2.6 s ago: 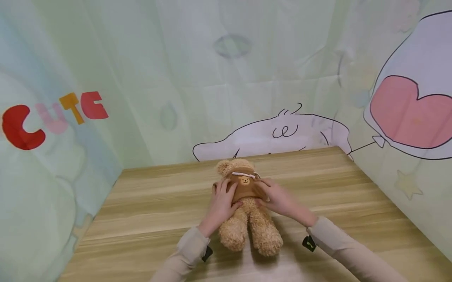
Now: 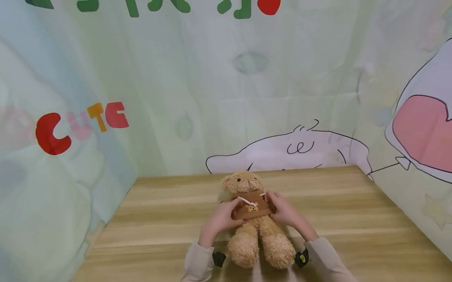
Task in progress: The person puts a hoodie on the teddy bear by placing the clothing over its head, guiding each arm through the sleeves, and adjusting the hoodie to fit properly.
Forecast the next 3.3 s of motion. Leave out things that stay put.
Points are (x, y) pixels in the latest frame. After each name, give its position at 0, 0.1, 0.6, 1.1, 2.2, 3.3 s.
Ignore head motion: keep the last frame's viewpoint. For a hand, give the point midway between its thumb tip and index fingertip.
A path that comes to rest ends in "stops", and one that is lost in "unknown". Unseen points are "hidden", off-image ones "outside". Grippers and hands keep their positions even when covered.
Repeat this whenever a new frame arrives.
left hand: (237, 213) (238, 214) (239, 213) (245, 218) (240, 222) (232, 208)
right hand: (260, 207) (261, 207) (263, 201) (269, 200) (274, 198) (279, 204)

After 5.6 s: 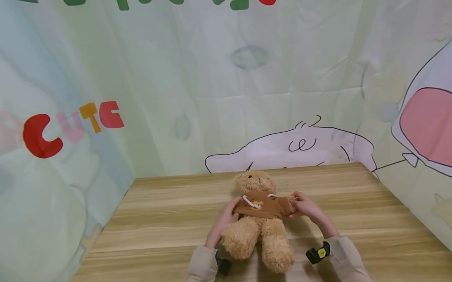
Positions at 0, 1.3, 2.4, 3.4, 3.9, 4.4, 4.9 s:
left hand: (235, 203) (224, 208) (222, 209) (221, 206) (221, 215) (209, 206) (217, 203)
right hand: (279, 201) (261, 208) (265, 207) (268, 198) (268, 199) (283, 198) (272, 200)

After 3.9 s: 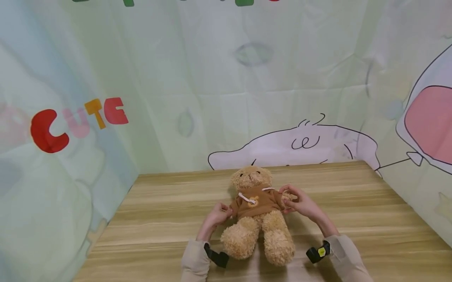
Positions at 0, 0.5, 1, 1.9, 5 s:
left hand: (223, 211) (212, 202) (220, 199) (224, 197) (226, 193)
right hand: (271, 196) (286, 195) (274, 197) (272, 198) (266, 195)

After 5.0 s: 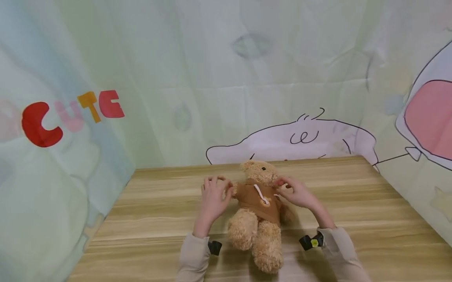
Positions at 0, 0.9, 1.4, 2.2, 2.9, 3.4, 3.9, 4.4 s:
left hand: (224, 188) (218, 198) (222, 193) (227, 188) (235, 195) (236, 203) (232, 206) (223, 196)
right hand: (264, 190) (271, 191) (268, 191) (262, 184) (260, 186) (256, 204) (268, 187) (270, 190)

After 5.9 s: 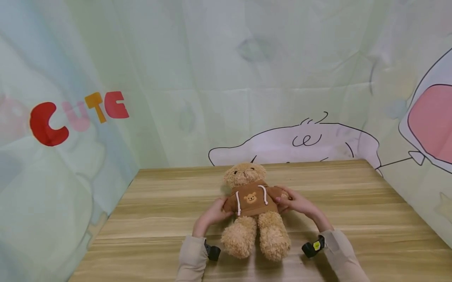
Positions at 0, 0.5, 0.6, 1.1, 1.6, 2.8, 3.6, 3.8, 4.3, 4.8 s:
small brown hoodie: (252, 199) (251, 198) (251, 198) (254, 197) (252, 197) (262, 196) (257, 195) (255, 195) (257, 195) (259, 195)
left hand: (226, 202) (224, 199) (224, 200) (224, 202) (220, 198) (225, 196) (220, 197) (219, 195) (223, 191) (224, 190)
right hand: (267, 192) (269, 186) (268, 187) (271, 187) (275, 182) (277, 200) (272, 194) (271, 193) (271, 190) (271, 189)

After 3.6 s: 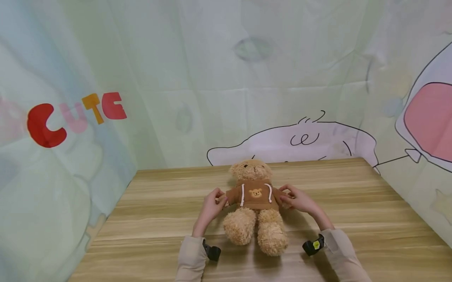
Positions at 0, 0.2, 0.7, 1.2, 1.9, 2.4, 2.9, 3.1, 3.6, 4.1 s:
tan teddy bear: (254, 207) (252, 207) (254, 206) (256, 206) (253, 205) (252, 206) (252, 204) (252, 204) (254, 202) (252, 196)
right hand: (270, 193) (269, 192) (269, 189) (269, 188) (271, 188) (267, 189) (268, 185) (268, 186) (271, 188) (269, 182)

